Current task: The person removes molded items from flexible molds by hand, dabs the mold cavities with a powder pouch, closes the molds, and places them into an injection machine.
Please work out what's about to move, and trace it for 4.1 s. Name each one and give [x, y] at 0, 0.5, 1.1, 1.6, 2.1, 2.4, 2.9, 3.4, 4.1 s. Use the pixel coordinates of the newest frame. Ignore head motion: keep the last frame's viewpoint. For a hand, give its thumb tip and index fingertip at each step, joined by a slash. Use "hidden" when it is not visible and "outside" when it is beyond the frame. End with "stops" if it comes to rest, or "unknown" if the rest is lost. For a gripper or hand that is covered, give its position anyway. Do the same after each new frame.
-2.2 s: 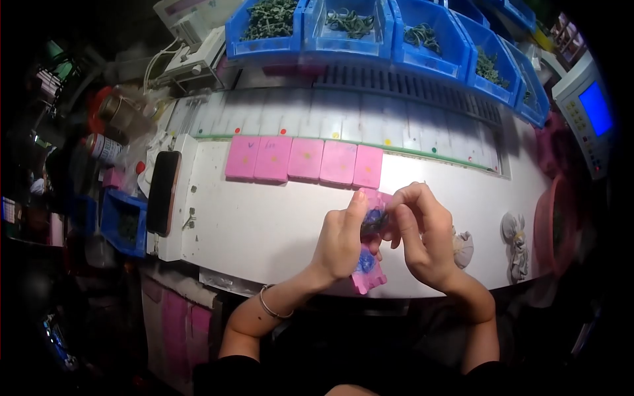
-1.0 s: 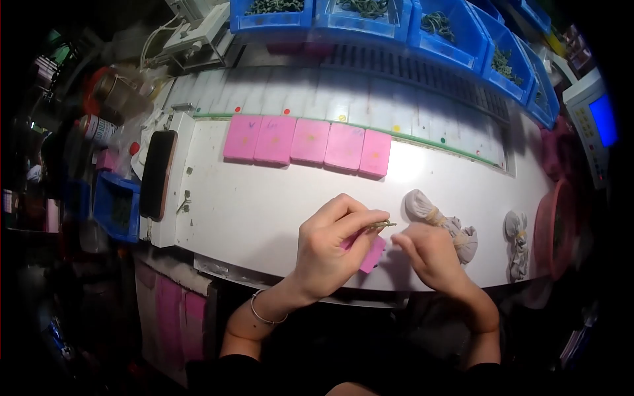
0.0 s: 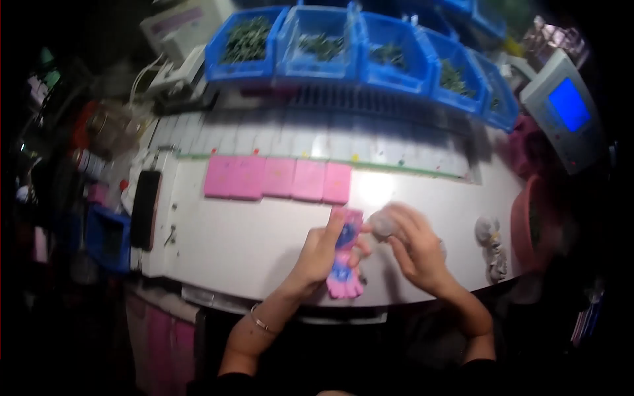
pink mold with blue cavity: [346, 253] [348, 247] [352, 243] [346, 244] [347, 235] [348, 240] [336, 227] [191, 115] [171, 123]
gray cloth powder pouch: [406, 236] [381, 235] [385, 233] [382, 233] [380, 260] [385, 256] [385, 231] stops
left hand: [335, 208]/[365, 229] [334, 203]/[358, 226] [338, 201]/[359, 216] [336, 202]/[361, 215] [328, 211]/[348, 209] [330, 215]/[347, 215] [344, 226]/[349, 199] [199, 117]/[202, 126] [310, 180]/[306, 177]
right hand: [397, 243]/[384, 220] [368, 252]/[356, 225] [369, 246]/[355, 223] [369, 251]/[351, 231] [375, 278]/[353, 254] [382, 273]/[355, 247] [346, 233]/[344, 219] [341, 206]/[338, 164] [323, 219]/[311, 160]

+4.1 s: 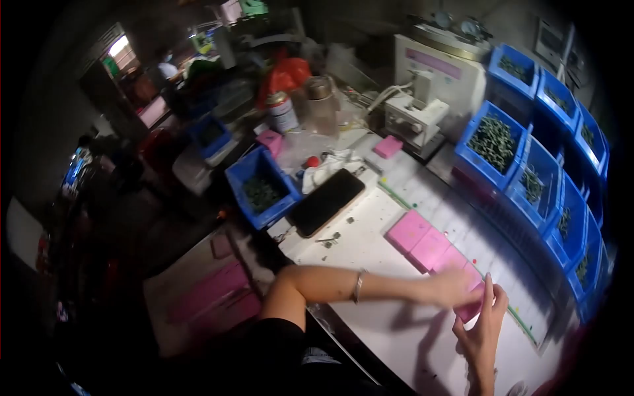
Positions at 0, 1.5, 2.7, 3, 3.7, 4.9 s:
pink mold with yellow cavity: [472, 302] [446, 345] [443, 360] [444, 363] [449, 351] [445, 343]
gray cloth powder pouch: [491, 353] [491, 353] [491, 353] [491, 353] [491, 353] [474, 354]
green molded wax piece: hidden [469, 338] [468, 346] [479, 350] hidden hidden
left hand: [477, 289]/[470, 282] [479, 311]/[472, 341] [468, 344]/[479, 339] [472, 349]/[482, 345] [481, 318]/[477, 341] [468, 311]/[466, 334]
right hand: [462, 319]/[491, 278] [481, 338]/[482, 338] [466, 358]/[465, 361] [482, 358]/[490, 348] [487, 357]/[494, 342] [462, 358]/[468, 337]

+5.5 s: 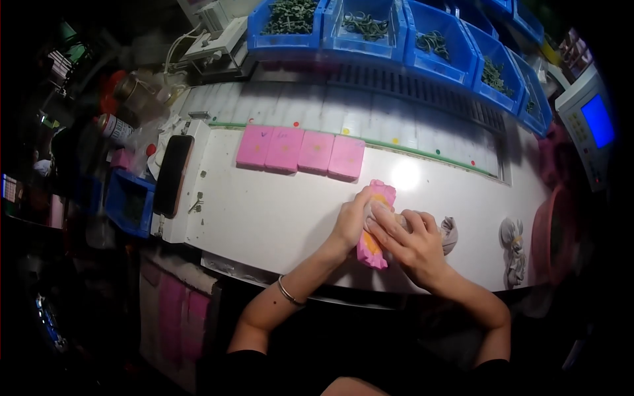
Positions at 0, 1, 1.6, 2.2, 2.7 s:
pink mold with yellow cavity: [374, 225] [371, 210] [371, 218] [376, 218] [214, 77]
gray cloth powder pouch: [408, 224] [416, 232] [418, 232] [440, 242] [440, 242]
left hand: [363, 186]/[387, 201] [356, 179]/[382, 192] [359, 186]/[379, 199] [386, 214]/[392, 191] [223, 79]/[217, 87]
right hand: [393, 240]/[374, 220] [411, 256]/[392, 222] [414, 251]/[397, 216] [383, 225]/[382, 208] [389, 215]/[383, 205]

